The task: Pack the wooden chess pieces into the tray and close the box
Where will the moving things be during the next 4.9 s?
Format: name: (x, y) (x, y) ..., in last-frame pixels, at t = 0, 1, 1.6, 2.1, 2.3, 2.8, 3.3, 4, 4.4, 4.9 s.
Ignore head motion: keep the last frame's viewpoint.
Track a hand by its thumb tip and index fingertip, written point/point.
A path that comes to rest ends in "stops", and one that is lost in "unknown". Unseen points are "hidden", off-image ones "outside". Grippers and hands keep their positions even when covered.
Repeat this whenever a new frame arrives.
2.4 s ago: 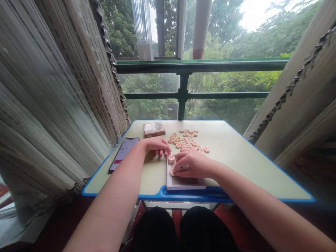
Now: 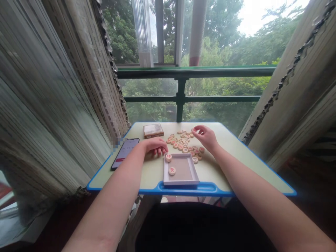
round wooden chess piece with red character: hidden (182, 146) (176, 164) (174, 165) (174, 165) (174, 165) (174, 163) (172, 162) (170, 163) (169, 162)
left hand: (166, 149)/(167, 151) (169, 149)/(166, 151) (166, 149)/(164, 152) (161, 153)/(163, 154) (161, 153)/(162, 154) (162, 151)/(162, 153) (164, 153)/(164, 154) (166, 152)/(165, 154) (165, 152)/(164, 154) (164, 154)/(164, 155)
right hand: (193, 130)/(193, 128) (182, 146)/(182, 144) (177, 167)/(178, 166) (182, 164)/(183, 161) (184, 162)/(186, 163) (185, 163)/(189, 165) (181, 165)/(183, 166) (175, 163)/(176, 164) stops

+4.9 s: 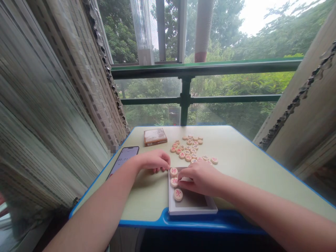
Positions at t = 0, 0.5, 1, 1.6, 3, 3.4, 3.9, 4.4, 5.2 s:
round wooden chess piece with red character: (178, 195) (178, 195) (178, 195) (178, 195) (178, 195) (178, 195) (178, 195) (174, 191) (190, 158)
round wooden chess piece with red character: hidden hidden hidden hidden hidden (183, 149) (184, 180) stops
left hand: (168, 169)/(168, 169) (167, 168)/(168, 168) (168, 165)/(169, 166) (168, 162)/(169, 164) (167, 166)/(165, 165) stops
right hand: (181, 181)/(184, 183) (180, 170)/(187, 174) (188, 146)/(188, 148) (182, 152)/(184, 154) (183, 152)/(181, 151) (183, 148)/(181, 147) (188, 180)/(185, 181) (181, 192)/(175, 188) (189, 155)/(190, 153)

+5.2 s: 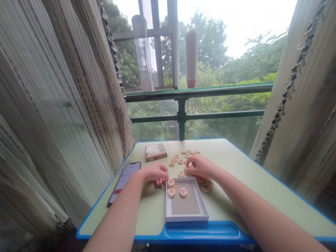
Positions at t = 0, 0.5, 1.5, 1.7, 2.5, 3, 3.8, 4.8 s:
round wooden chess piece with red character: (183, 192) (183, 192) (182, 187) (181, 187) (171, 190) stops
right hand: (187, 168)/(187, 166) (190, 177)/(188, 175) (186, 188)/(185, 186) (186, 190)/(183, 185) (170, 193)/(177, 191) (170, 193)/(176, 190) (170, 192)/(176, 190) (180, 160)/(189, 171)

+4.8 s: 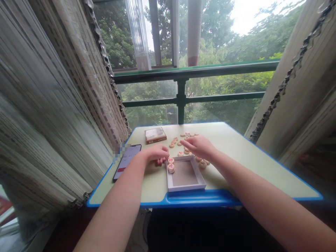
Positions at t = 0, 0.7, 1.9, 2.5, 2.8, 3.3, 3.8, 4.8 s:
left hand: (166, 159)/(166, 158) (169, 155)/(169, 157) (167, 147)/(167, 152) (163, 138)/(165, 142) (168, 132)/(170, 136) stops
right hand: (181, 141)/(189, 151) (188, 149)/(189, 145) (205, 136)/(201, 135) (198, 137)/(197, 138) (204, 136)/(199, 136) (202, 137)/(198, 136) (200, 134)/(198, 135) (194, 131)/(192, 132)

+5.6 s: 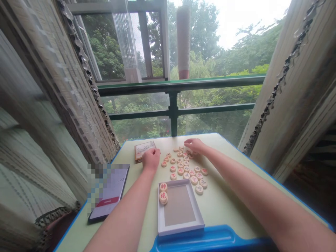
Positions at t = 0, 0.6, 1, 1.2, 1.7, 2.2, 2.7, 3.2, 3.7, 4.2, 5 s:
left hand: (157, 150)/(159, 154) (156, 150)/(158, 155) (156, 150)/(158, 154) (156, 150)/(158, 154) (156, 150)/(158, 154) (155, 151)/(158, 154) (153, 159)/(155, 162) (148, 179)/(150, 177) (148, 181)/(151, 180) (150, 183)/(153, 179) (159, 181)/(158, 183)
right hand: (186, 145)/(184, 145) (184, 147)/(179, 147) (172, 152)/(171, 151) (172, 151)/(169, 149) (176, 150)/(170, 152) (195, 154)/(187, 151) (211, 174)/(202, 166) (212, 174)/(208, 170) (211, 172)/(209, 168) (206, 172)/(206, 170) (180, 196)/(180, 196)

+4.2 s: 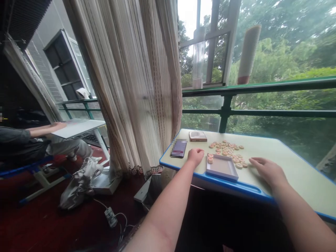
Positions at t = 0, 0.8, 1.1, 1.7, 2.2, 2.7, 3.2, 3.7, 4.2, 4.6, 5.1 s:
round wooden chess piece with red character: hidden hidden hidden (215, 163) (212, 163) (211, 161) (209, 161) (208, 162) stops
right hand: (249, 160)/(249, 161) (223, 163)/(222, 165) (219, 159)/(219, 161) (218, 163)/(219, 164) (216, 165)/(216, 165) (214, 163)/(213, 162) (211, 162)/(212, 163) (212, 162)/(211, 162) (210, 163)/(214, 165) (210, 163)/(214, 164) (211, 159)/(215, 163)

